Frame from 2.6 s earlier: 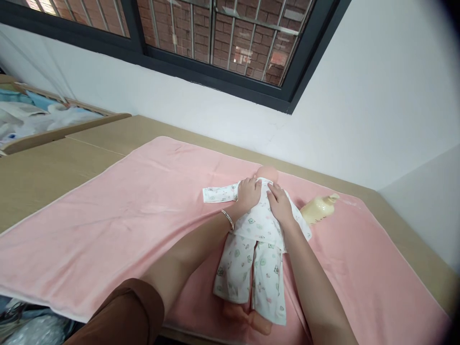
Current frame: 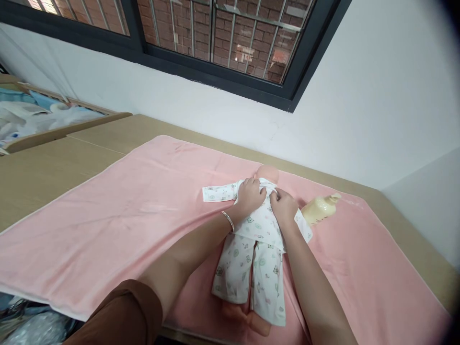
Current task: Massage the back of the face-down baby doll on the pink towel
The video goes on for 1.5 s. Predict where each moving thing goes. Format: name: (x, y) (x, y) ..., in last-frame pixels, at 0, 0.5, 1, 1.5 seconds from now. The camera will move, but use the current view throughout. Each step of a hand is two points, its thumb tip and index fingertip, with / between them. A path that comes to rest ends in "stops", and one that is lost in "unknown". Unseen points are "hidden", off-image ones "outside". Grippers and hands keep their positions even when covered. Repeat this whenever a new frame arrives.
right hand: (275, 193)/(272, 194) (274, 192)/(271, 194) (273, 192)/(268, 185) (273, 192)/(268, 185)

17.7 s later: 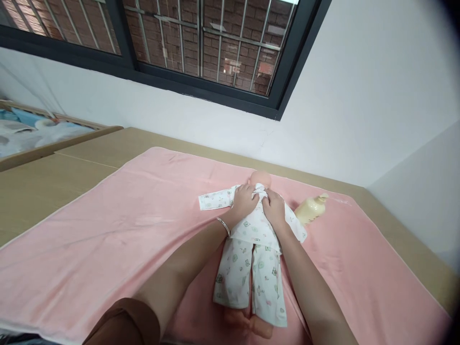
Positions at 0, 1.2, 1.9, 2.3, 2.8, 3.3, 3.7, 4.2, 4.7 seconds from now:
left hand: (255, 194)/(256, 192) (255, 194)/(257, 191) (255, 193)/(256, 189) (253, 192)/(254, 190) (253, 191)/(255, 190) (253, 191)/(254, 190) (272, 194)/(275, 192) (302, 186)/(311, 196) (289, 192)/(302, 200)
right hand: (266, 197)/(262, 191) (265, 197)/(262, 191) (266, 197)/(264, 190) (264, 196)/(263, 186) (263, 196)/(263, 185) (261, 197)/(260, 189) (285, 187)/(285, 174) (324, 201)/(316, 188) (319, 193)/(314, 180)

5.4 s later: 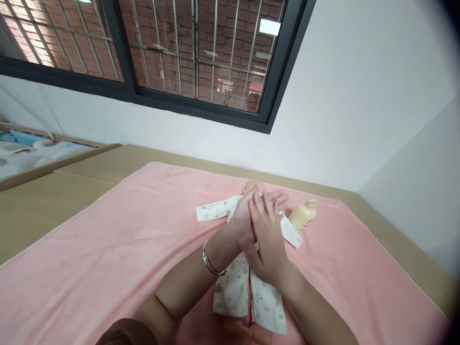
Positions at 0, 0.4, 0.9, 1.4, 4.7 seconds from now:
left hand: (260, 184)/(282, 190) (285, 206)/(297, 198) (240, 181)/(273, 176) (283, 203)/(292, 187) (216, 174)/(242, 164)
right hand: (241, 237)/(250, 200) (274, 238)/(275, 201) (230, 287)/(244, 230) (271, 294)/(281, 234) (277, 338)/outside

